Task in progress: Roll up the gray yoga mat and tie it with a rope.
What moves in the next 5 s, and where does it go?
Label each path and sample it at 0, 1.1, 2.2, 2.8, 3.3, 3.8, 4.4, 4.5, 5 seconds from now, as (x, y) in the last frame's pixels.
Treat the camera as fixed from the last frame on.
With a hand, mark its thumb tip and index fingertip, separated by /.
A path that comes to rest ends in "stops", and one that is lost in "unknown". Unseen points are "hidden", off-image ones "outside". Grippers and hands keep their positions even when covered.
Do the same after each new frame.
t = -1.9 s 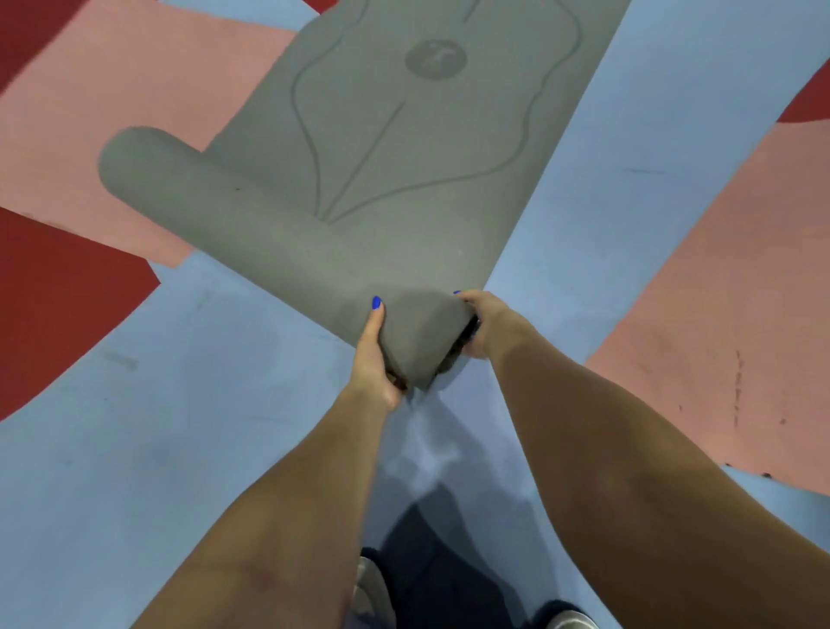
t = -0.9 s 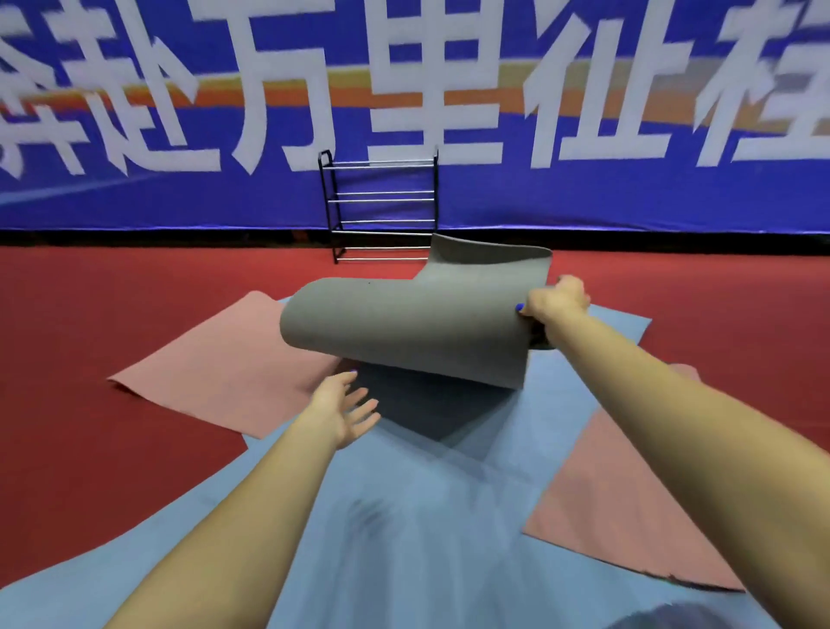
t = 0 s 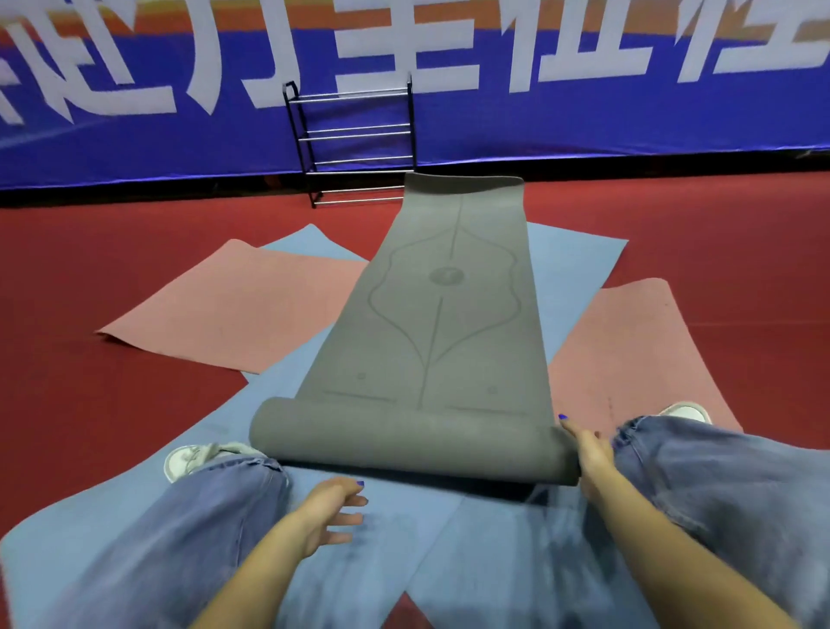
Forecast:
gray yoga mat: (438, 337) (433, 362) (435, 193) (447, 362) (448, 368) (451, 364) (447, 364) (447, 361) (446, 374)
left hand: (359, 487)/(363, 491) (379, 549)/(404, 484) (344, 254)/(342, 262) (411, 571)/(408, 533) (388, 610)/(393, 571) (407, 540)/(402, 484) (422, 562)/(402, 504) (426, 551)/(407, 497) (435, 525)/(411, 510)
right hand: (553, 417)/(575, 431) (500, 603)/(508, 561) (574, 296)/(555, 233) (541, 542)/(528, 508) (534, 557)/(539, 537) (510, 608)/(499, 531) (504, 546)/(485, 496) (493, 539)/(483, 492) (480, 514)/(479, 485)

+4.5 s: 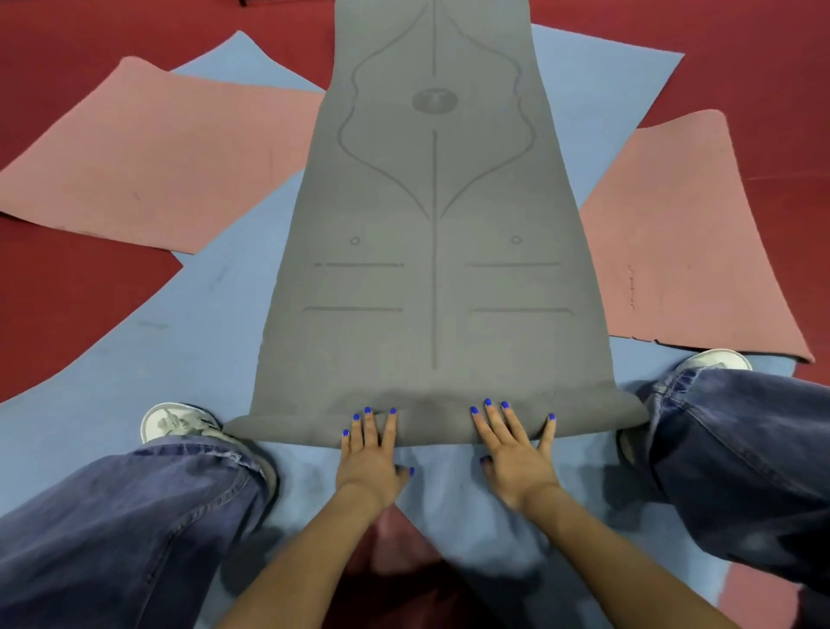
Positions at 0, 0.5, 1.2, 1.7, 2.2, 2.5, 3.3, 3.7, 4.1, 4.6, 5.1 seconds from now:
gray yoga mat: (434, 240) (433, 257) (434, 266) (435, 277) (435, 287) (435, 289) (435, 291) (434, 297) (434, 299) (434, 311) (432, 320)
left hand: (409, 460)/(387, 404) (420, 431)/(393, 411) (424, 462)/(400, 444) (425, 459)/(411, 432) (441, 448)/(433, 436) (446, 447)/(426, 432) (440, 434)/(419, 449) (432, 428)/(421, 440) (431, 428)/(422, 434) (432, 428)/(425, 437) (441, 418)/(435, 393)
right hand: (486, 448)/(476, 399) (471, 419)/(470, 386) (469, 483)/(470, 451) (470, 464)/(471, 449) (476, 456)/(474, 452) (479, 467)/(472, 456) (481, 468)/(474, 457) (476, 459)/(473, 447) (472, 453)/(475, 448) (476, 454)/(472, 458) (467, 443)/(474, 453)

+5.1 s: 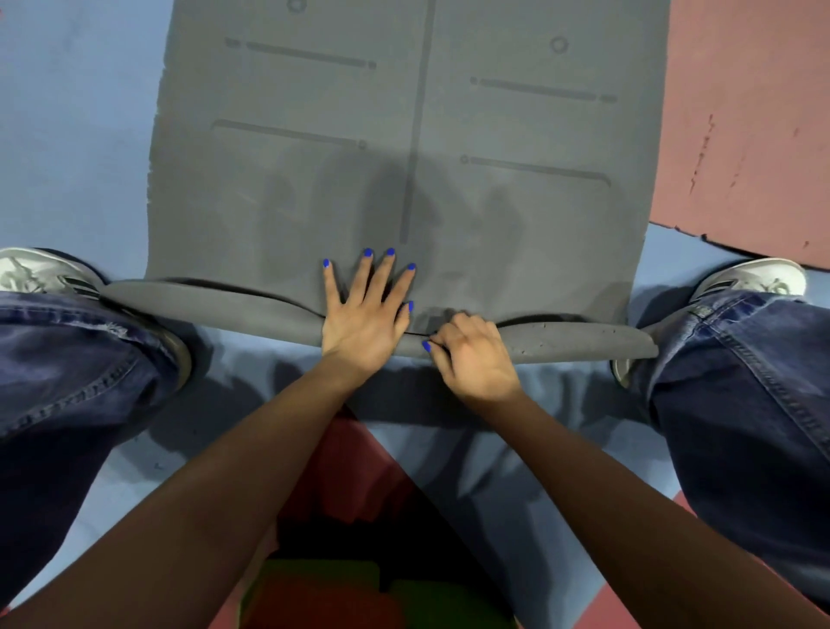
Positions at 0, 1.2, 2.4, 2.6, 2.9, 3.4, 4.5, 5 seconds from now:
gray yoga mat: (409, 169) (407, 149) (403, 170) (399, 182) stops
left hand: (405, 305)/(402, 271) (431, 335)/(411, 256) (435, 315)/(410, 318) (446, 317)/(429, 315) (458, 347)/(436, 323) (457, 343)/(438, 316) (450, 335)/(461, 323) (454, 332)/(461, 321)
right hand: (433, 343)/(440, 352) (470, 340)/(488, 352) (473, 318)/(499, 311) (472, 317)/(494, 306) (485, 334)/(500, 333) (512, 320)/(532, 329) (535, 330)/(566, 331) (557, 341)/(567, 354)

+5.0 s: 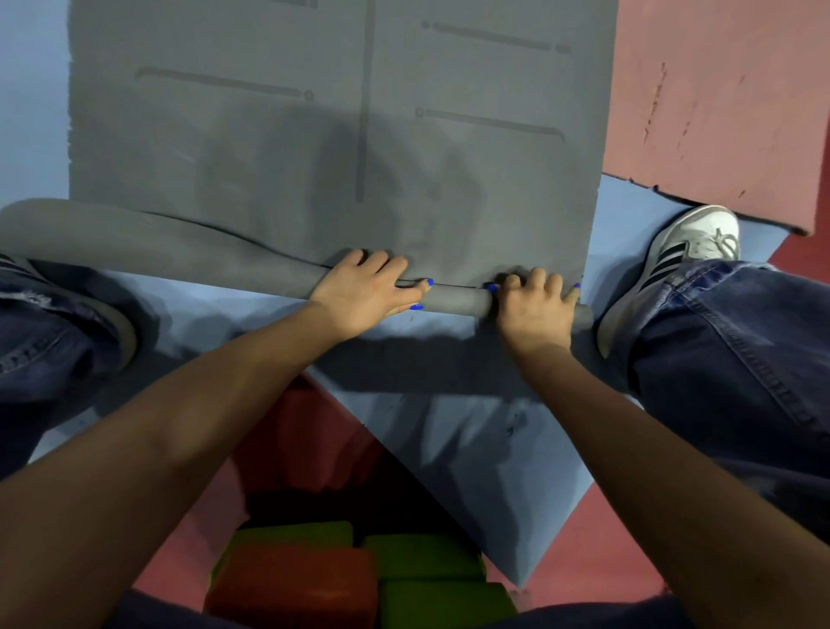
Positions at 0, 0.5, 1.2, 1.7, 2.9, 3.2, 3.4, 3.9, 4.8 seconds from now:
gray yoga mat: (348, 140) (347, 126) (358, 101) (364, 111) (354, 139) (360, 124) (357, 130) (356, 142) (352, 150)
left hand: (416, 293)/(422, 283) (416, 295)/(418, 279) (293, 252)/(273, 264) (293, 271)/(270, 280) (217, 247)/(203, 259) (219, 257)/(201, 266) (187, 268)/(174, 277) (197, 242)/(185, 252) (221, 239)/(199, 248)
right hand: (517, 298)/(527, 310) (424, 289)/(517, 264) (417, 279)/(511, 260) (417, 279)/(511, 263) (416, 278)/(509, 262) (416, 278)/(510, 263) (416, 278)/(510, 264) (416, 275)/(509, 265) (419, 273)/(508, 252)

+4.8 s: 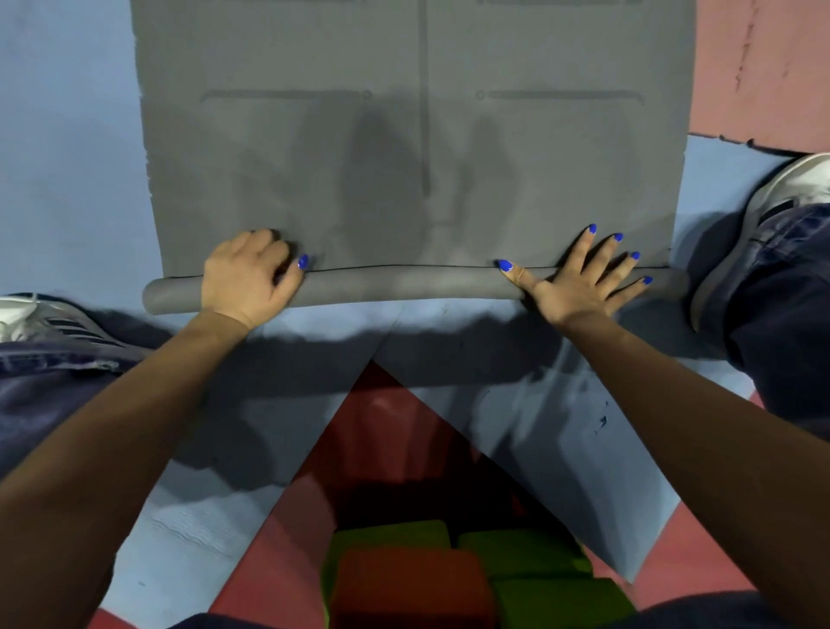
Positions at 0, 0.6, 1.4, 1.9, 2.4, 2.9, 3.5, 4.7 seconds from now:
gray yoga mat: (418, 145) (416, 143) (425, 97) (426, 88) (430, 68) (432, 13) outside outside
left hand: (297, 252)/(275, 263) (320, 270)/(304, 245) (310, 208)/(292, 214) (373, 250)/(332, 190) (399, 238)/(297, 169) (400, 233)/(301, 170) (394, 209)/(309, 137) (420, 149)/(374, 85)
right hand: (495, 265)/(585, 232) (506, 243)/(588, 205) (546, 155)/(591, 118) (543, 152)/(580, 114) (537, 151)/(543, 190) (526, 243)/(545, 222) (522, 205)/(525, 203) (493, 167)/(498, 160)

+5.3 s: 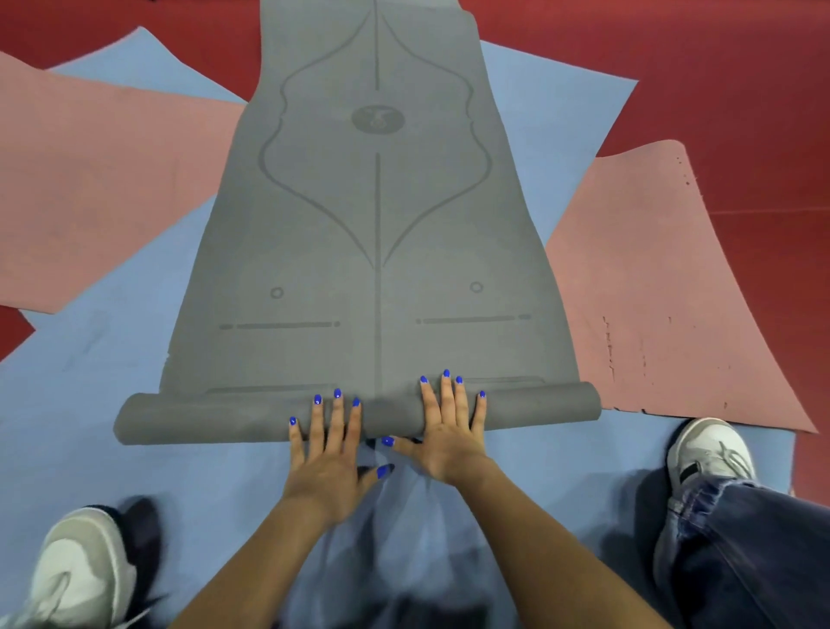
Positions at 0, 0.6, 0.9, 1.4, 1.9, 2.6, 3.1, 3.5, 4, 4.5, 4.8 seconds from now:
gray yoga mat: (376, 246) (381, 235) (378, 233) (353, 236) (359, 250) (377, 239) (375, 222) (376, 212) (378, 213) (373, 218) (374, 235)
left hand: (388, 451)/(353, 410) (374, 421)/(363, 350) (384, 395)/(368, 336) (387, 390)/(366, 338) (383, 386)/(363, 335) (380, 372)/(360, 350) (381, 327)/(360, 327) (363, 393)/(353, 323) (336, 348)/(353, 280) (323, 313)/(339, 285) (331, 346)/(344, 318)
right hand: (381, 435)/(425, 371) (382, 367)/(415, 331) (384, 346)/(413, 319) (428, 439)/(409, 360) (397, 447)/(409, 364) (388, 416)/(408, 346) (397, 389)/(403, 312) (407, 373)/(403, 290) (412, 351)/(428, 304) (428, 339)/(432, 290) (429, 354)/(437, 318)

